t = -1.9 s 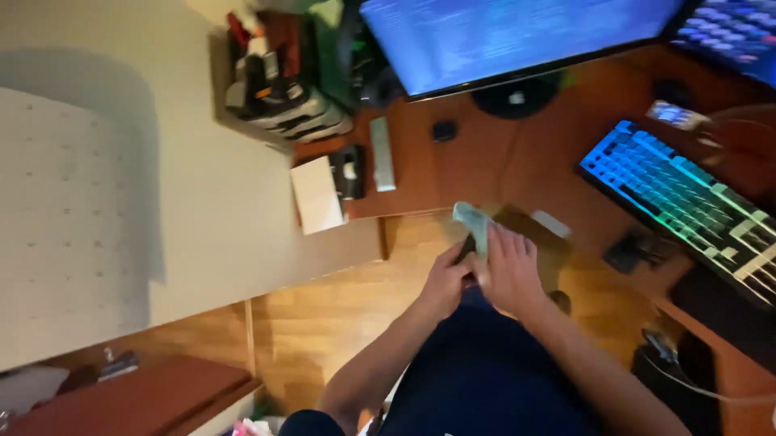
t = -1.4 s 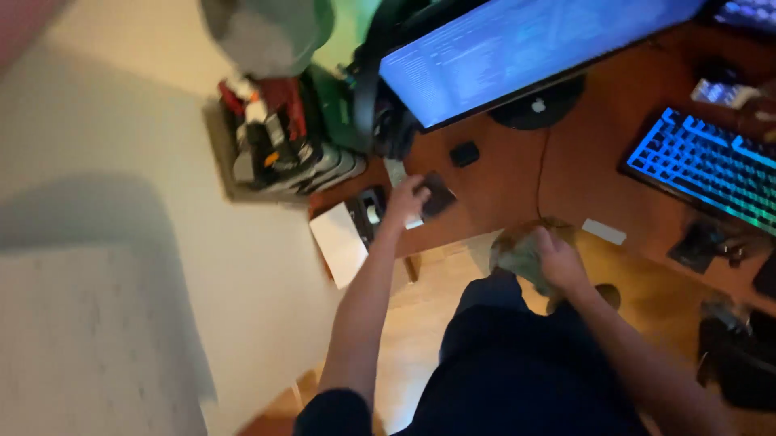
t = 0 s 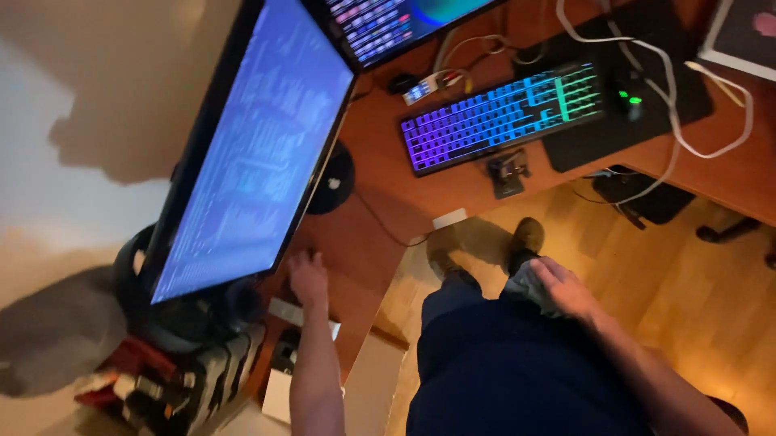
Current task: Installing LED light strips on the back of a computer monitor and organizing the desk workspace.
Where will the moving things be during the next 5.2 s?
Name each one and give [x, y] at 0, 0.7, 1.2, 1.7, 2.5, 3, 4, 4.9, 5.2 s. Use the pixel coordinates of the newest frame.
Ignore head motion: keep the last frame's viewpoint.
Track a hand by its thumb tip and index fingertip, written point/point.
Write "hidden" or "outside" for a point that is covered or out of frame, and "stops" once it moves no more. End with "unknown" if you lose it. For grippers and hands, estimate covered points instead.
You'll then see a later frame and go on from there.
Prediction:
light green cloth: [531, 287] outside outside [770, 184] [512, 219] [385, 205] [516, 276] [641, 111] [641, 104]
yellow pencil: [725, 90] [725, 90] [733, 82] [737, 154] [466, 288] [319, 361] hidden hidden hidden
left hand: [320, 251]/[303, 250] [527, 245]/[521, 241] [626, 256]/[619, 254] [739, 174]/[723, 171] [564, 249]/[550, 248] [330, 374]/[330, 372] [162, 284]/[157, 284] [433, 199]/[413, 194] [438, 163]/[403, 158]
right hand: [534, 262]/[533, 262] [756, 162]/[775, 153] [734, 101]/[746, 100] [764, 198]/[745, 182] [510, 175]/[506, 192] [370, 160]/[374, 175] [506, 239]/[503, 264] [627, 105]/[652, 91] [636, 84]/[655, 90]

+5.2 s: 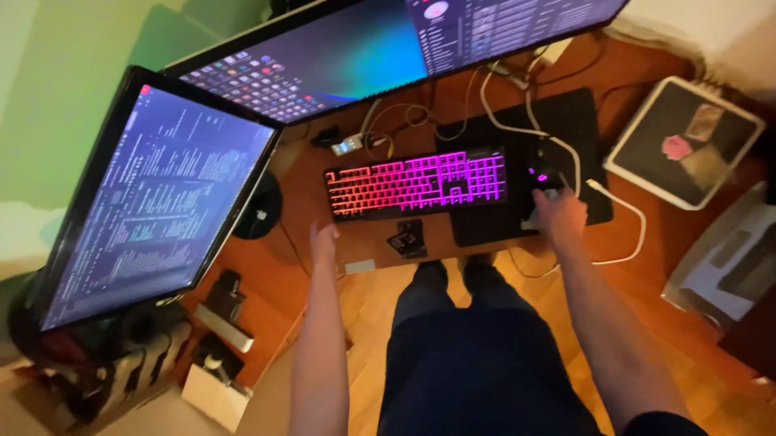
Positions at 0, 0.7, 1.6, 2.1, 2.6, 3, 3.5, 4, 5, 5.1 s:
light green cloth: [540, 211] [487, 215] [529, 206] [583, 101] [541, 204] [678, 282] [601, 269] [722, 255] [745, 217] [754, 253]
black gaming mouse: [542, 165] [542, 165] [541, 163] [535, 162] [529, 160] stops
white charging cable: [577, 182] [577, 182] [577, 182] [577, 182] [577, 182] [591, 186] [586, 210] [687, 156] [727, 121] [732, 124]
left hand: [338, 235]/[317, 219] [336, 233]/[321, 213] [549, 175]/[563, 172] [568, 114]/[584, 110] [540, 151]/[556, 144] [609, 216]/[628, 213] [614, 229]/[599, 229] [720, 117]/[719, 113] [707, 82]/[735, 78] [703, 82]/[748, 70]
right hand: [536, 193]/[556, 199] [473, 189]/[482, 175] [507, 216]/[511, 199] [567, 143]/[563, 107] [518, 220]/[521, 201] [636, 270]/[667, 265] [598, 244]/[613, 219] [757, 225]/[731, 237] [774, 198]/outside [753, 244]/[760, 245]

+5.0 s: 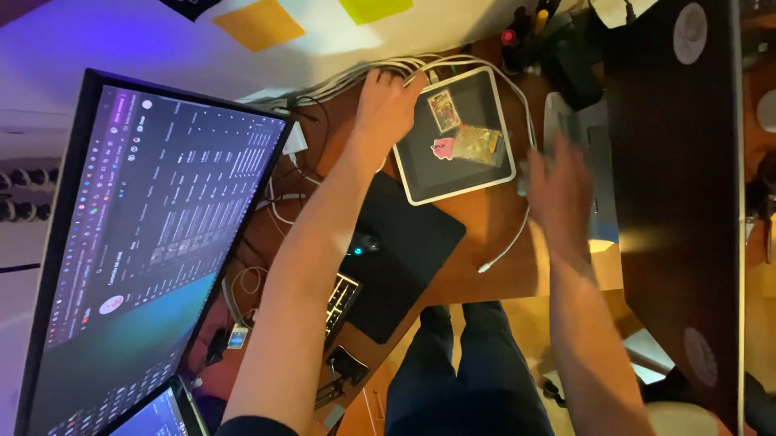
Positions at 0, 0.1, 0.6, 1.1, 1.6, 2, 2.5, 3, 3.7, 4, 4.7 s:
light green cloth: [533, 177] [552, 225] [558, 264] [528, 141] [565, 232] [540, 225] [512, 216] [496, 225] [491, 284] [440, 314] [306, 412]
white charging cable: [485, 63] [488, 66] [517, 81] [522, 100] [528, 101] [536, 106] [522, 112] [442, 75] stops
black revolver-shaped gadget: [341, 372] [341, 372] [341, 372] [341, 372] [341, 372] [341, 372] [341, 372] [341, 372] [341, 372] [329, 378] outside
left hand: [404, 93]/[420, 73] [396, 103]/[412, 73] [521, 237]/[513, 241] [528, 187]/[524, 181] [532, 203]/[530, 199] [548, 230]/[543, 221] [531, 235]/[495, 214] [416, 278]/[412, 275] [411, 313]/[409, 305] [321, 407]/[282, 405] outside
right hand: [534, 150]/[554, 132] [542, 220]/[552, 210] [525, 272]/[536, 249] [515, 154]/[517, 135] [533, 248]/[544, 220] [614, 269]/[617, 264] [494, 240]/[499, 218] [460, 237]/[471, 215] [445, 292]/[454, 288] [417, 315]/[404, 304] [314, 427]/[298, 428]

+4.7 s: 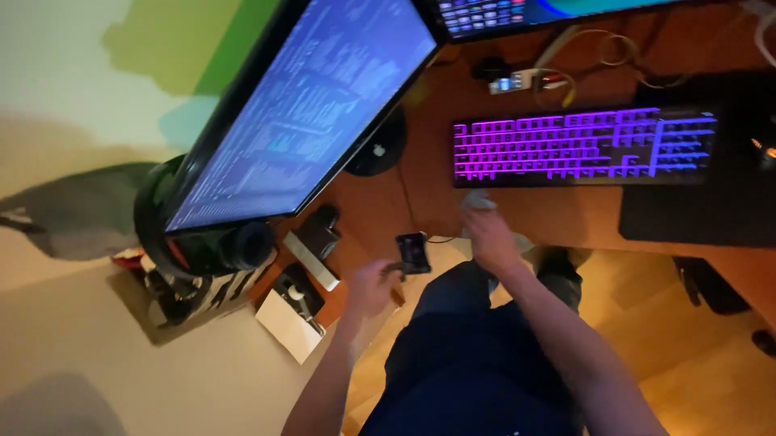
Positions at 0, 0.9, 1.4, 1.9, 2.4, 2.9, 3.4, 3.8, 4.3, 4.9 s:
light green cloth: [485, 213] [474, 207] [666, 302] outside outside outside outside outside outside outside
black revolver-shaped gadget: [409, 258] [357, 212] [372, 217] stops
left hand: [401, 273]/[399, 266] [353, 214]/[335, 208] [369, 254]/[367, 247] [500, 275]/[494, 272] [624, 285]/[614, 278] outside outside outside outside outside
right hand: [475, 230]/[461, 215] [455, 227]/[445, 209] [701, 283]/[692, 272] outside outside outside outside outside outside [757, 331]/[766, 315]

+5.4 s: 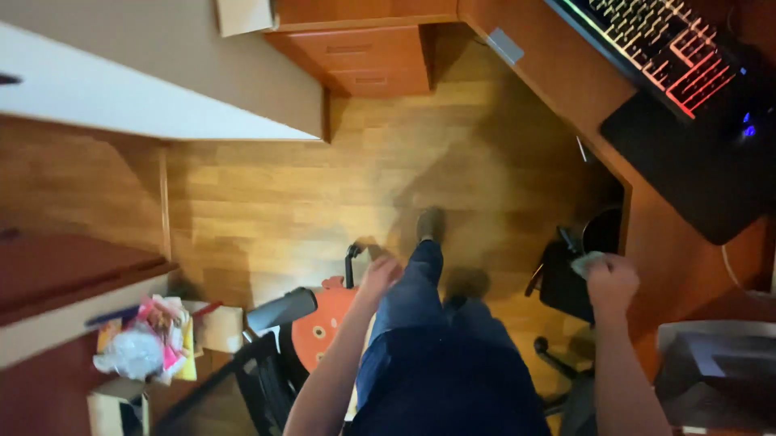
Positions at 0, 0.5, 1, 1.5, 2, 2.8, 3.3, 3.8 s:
light green cloth: [588, 264] [498, 271] [553, 291] [536, 219] [567, 207] [554, 149] [547, 143] [564, 215]
wooden sliding keyboard tray: hidden [521, 142] [509, 146] [477, 184] [485, 179] [485, 171] stops
white spiral notebook: hidden hidden hidden [456, 114] [466, 96] stops
red and black spiral notebook: hidden hidden hidden [532, 188] [542, 184] [541, 175] stops
left hand: [397, 263]/[401, 265] [528, 136]/[525, 140] [525, 129]/[525, 119] [489, 158]/[482, 152] [521, 137]/[526, 110] [518, 142]/[528, 119] [505, 135]/[513, 126] [487, 157]/[498, 141]
right hand: [601, 265]/[593, 265] [505, 249]/[496, 253] [564, 271]/[550, 276] [552, 197]/[562, 215] [566, 197]/[578, 208] [549, 151]/[578, 147] [539, 156]/[554, 140] [569, 215]/[577, 210]

